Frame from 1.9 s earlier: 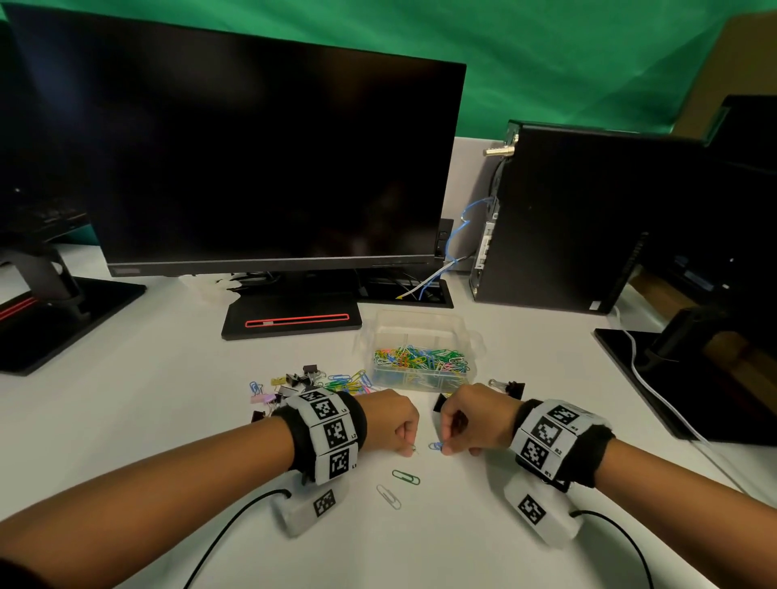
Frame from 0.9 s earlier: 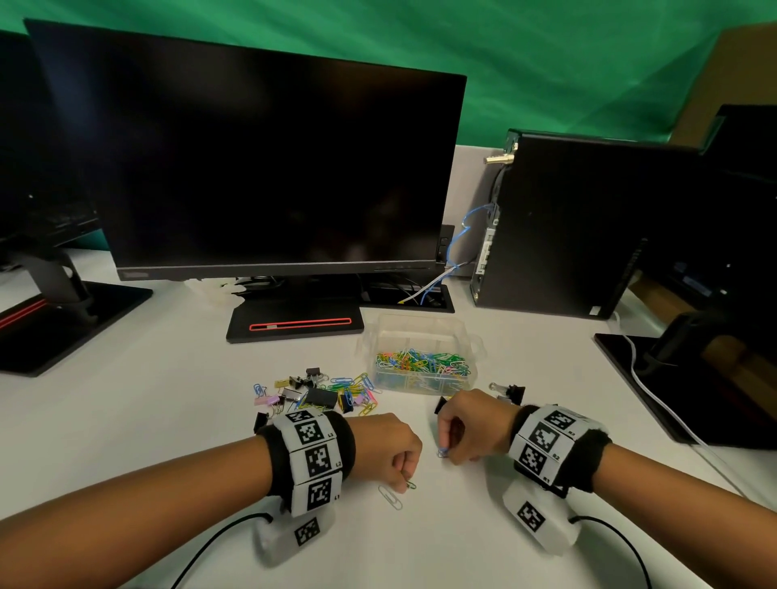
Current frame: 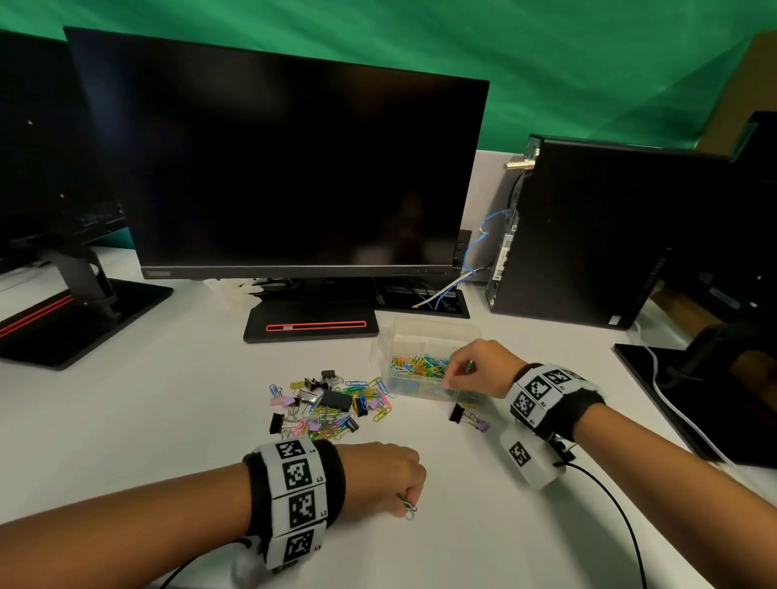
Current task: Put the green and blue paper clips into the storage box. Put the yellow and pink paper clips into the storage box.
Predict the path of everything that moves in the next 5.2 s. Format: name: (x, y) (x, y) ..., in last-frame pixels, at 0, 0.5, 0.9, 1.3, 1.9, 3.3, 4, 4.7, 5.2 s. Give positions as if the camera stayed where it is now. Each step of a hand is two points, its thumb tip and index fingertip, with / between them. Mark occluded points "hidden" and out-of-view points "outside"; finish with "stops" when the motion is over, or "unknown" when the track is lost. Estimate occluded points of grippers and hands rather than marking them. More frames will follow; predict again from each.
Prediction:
green paper clip: (407, 502) (416, 477) hidden hidden hidden hidden hidden hidden hidden
black binder clip: hidden hidden (532, 404) (514, 414) hidden hidden hidden hidden hidden
left hand: (413, 504)/(409, 494) (419, 476)/(420, 475) (441, 373)/(444, 369) (421, 370)/(444, 365) (387, 372)/(402, 372) (364, 444)/(384, 424) (378, 451)/(389, 440) (401, 467)/(382, 431) (374, 436)/(388, 431)
right hand: (442, 382)/(447, 384) (463, 367)/(457, 362) (534, 433)/(522, 400) (508, 430)/(491, 409) (476, 434)/(462, 415) (462, 380)/(462, 382) (410, 442)/(396, 428) (403, 443)/(401, 432) (433, 401)/(427, 402)

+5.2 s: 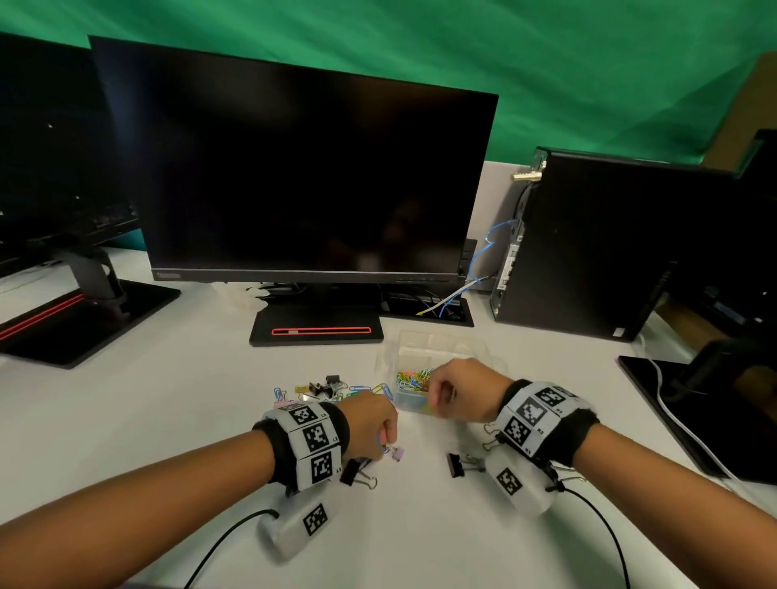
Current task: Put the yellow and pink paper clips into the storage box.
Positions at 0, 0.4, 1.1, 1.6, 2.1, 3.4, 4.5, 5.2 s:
small purple binder clip: (397, 454) (397, 454) (437, 461) stops
left hand: (378, 442)/(392, 438) (380, 416)/(395, 405) (431, 368)/(439, 366) (373, 362)/(389, 364) (364, 428)/(379, 385) (376, 424)/(376, 418) (382, 417)/(388, 411) (428, 361)/(436, 359)
right hand: (437, 408)/(431, 410) (457, 381)/(451, 388) (439, 463)/(445, 469) (482, 434)/(466, 431) (467, 459)/(451, 441) (454, 472)/(453, 472) (431, 385)/(418, 385) (460, 369)/(451, 375)

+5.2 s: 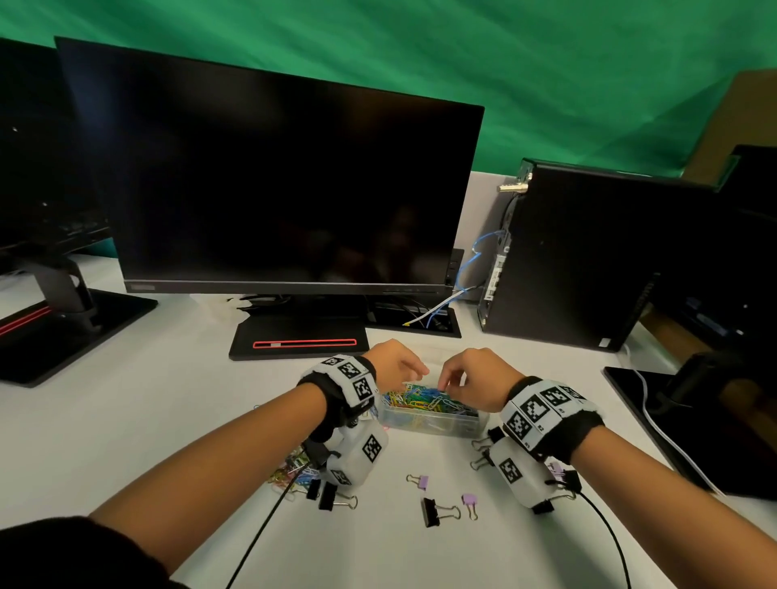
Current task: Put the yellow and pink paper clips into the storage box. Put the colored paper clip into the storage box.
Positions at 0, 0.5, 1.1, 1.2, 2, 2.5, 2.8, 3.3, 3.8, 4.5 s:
large black binder clip: (317, 452) (317, 452) (315, 440) (305, 428) (262, 416) (235, 409) stops
bunch of colored paper clips: hidden hidden hidden hidden hidden hidden hidden hidden (284, 476) (307, 470)
left hand: (414, 376)/(423, 373) (332, 423)/(333, 415) (328, 445)/(316, 432) (321, 433)/(309, 424) (282, 416)/(279, 397) (292, 464)/(288, 459) (290, 461)/(281, 453) (275, 441)/(275, 441) (277, 454)/(283, 424) (304, 488)/(317, 458)
right hand: (447, 384)/(438, 391) (368, 428)/(354, 404) (357, 445)/(360, 419) (366, 453)/(362, 433) (346, 436)/(327, 430) (330, 442)/(308, 440) (336, 468)/(328, 452) (290, 491)/(292, 445) (326, 449)/(328, 445) (408, 395)/(411, 390)

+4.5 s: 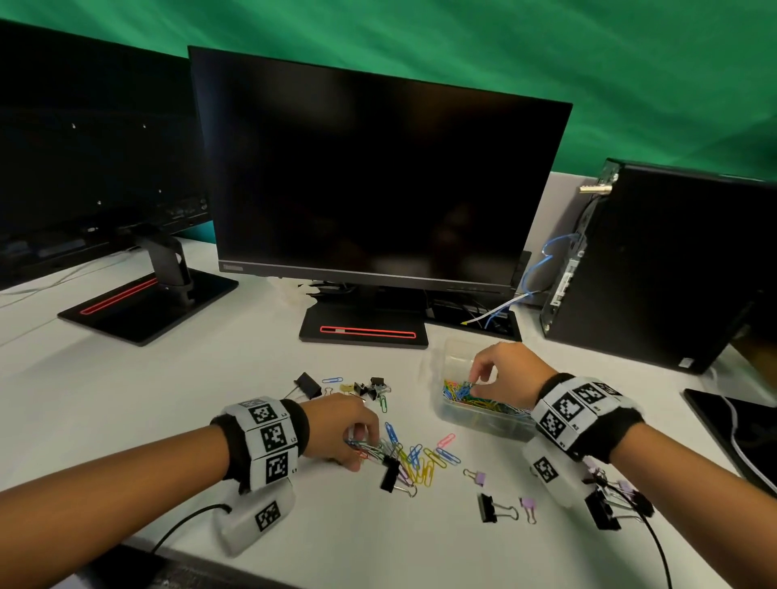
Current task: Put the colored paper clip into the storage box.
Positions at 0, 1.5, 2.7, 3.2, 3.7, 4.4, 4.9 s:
bunch of colored paper clips: (368, 449) (413, 383) hidden hidden hidden hidden hidden
yellow paper clips: (431, 460) (431, 460) (431, 460) (446, 459) (439, 471) (445, 471) (449, 471)
left hand: (365, 465)/(378, 440) (417, 398)/(421, 391) (440, 467)/(434, 449) (379, 400)/(379, 415) (313, 424)/(308, 436) (303, 438)/(314, 427) (366, 462)/(379, 410)
right hand: (470, 391)/(473, 387) (477, 400)/(473, 391) (482, 392)/(468, 391) (444, 472)/(435, 430) (425, 466)/(410, 444) (371, 443)/(344, 441) (420, 449)/(401, 412)

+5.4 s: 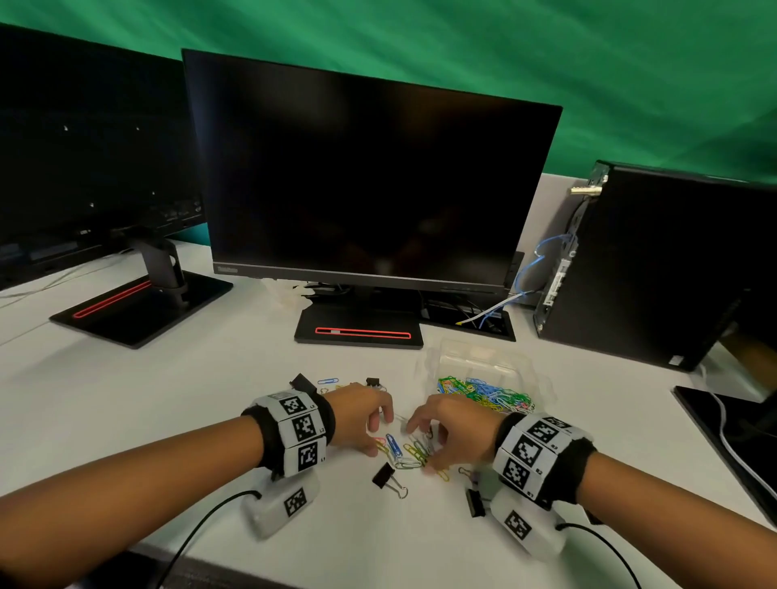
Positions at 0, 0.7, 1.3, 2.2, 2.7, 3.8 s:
yellow paper clips: (442, 474) (442, 474) (442, 474) (442, 474) (452, 462) (454, 470)
left hand: (382, 450)/(391, 420) (417, 466)/(414, 433) (406, 452)/(397, 448) (424, 399)/(427, 407) (468, 367)/(470, 372) (411, 448)/(417, 439)
right hand: (420, 468)/(402, 427) (420, 464)/(419, 449) (465, 400)/(465, 400) (459, 427)/(449, 420) (455, 475)/(426, 452) (457, 475)/(456, 470)

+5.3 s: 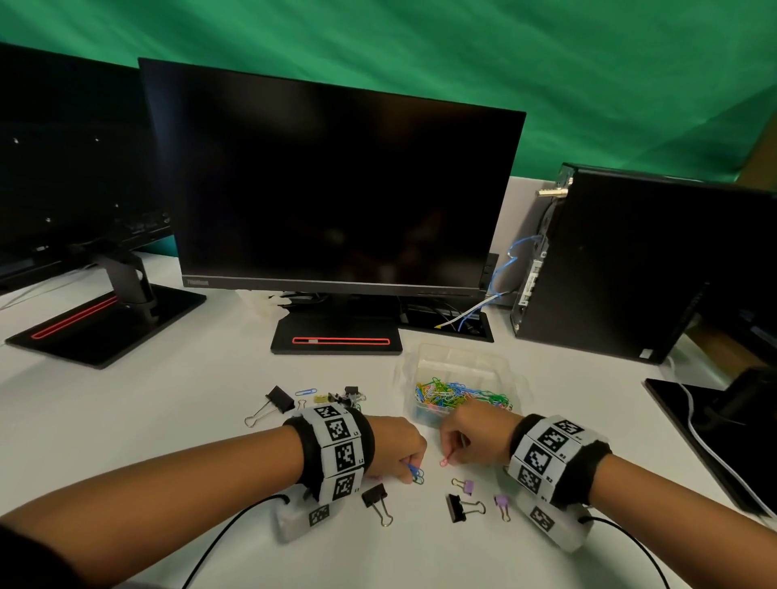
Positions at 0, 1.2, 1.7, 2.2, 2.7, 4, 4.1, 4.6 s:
blue paper clip: (415, 474) (327, 455) (328, 456) (365, 473) (371, 468) hidden hidden hidden
pink paper clip: (446, 459) hidden (381, 434) (397, 448) (418, 461) hidden hidden hidden
left hand: (411, 473)/(409, 462) (326, 454)/(325, 447) (329, 456)/(330, 447) (365, 475)/(375, 463) (370, 470)/(371, 459) (394, 345)/(420, 352) (368, 342)/(390, 354) (297, 416)/(313, 415)
right hand: (447, 457)/(446, 455) (374, 412)/(357, 408) (383, 439)/(374, 421) (402, 448)/(396, 445) (422, 465)/(416, 459) (470, 379)/(457, 385) (466, 384)/(456, 388) (349, 391)/(338, 382)

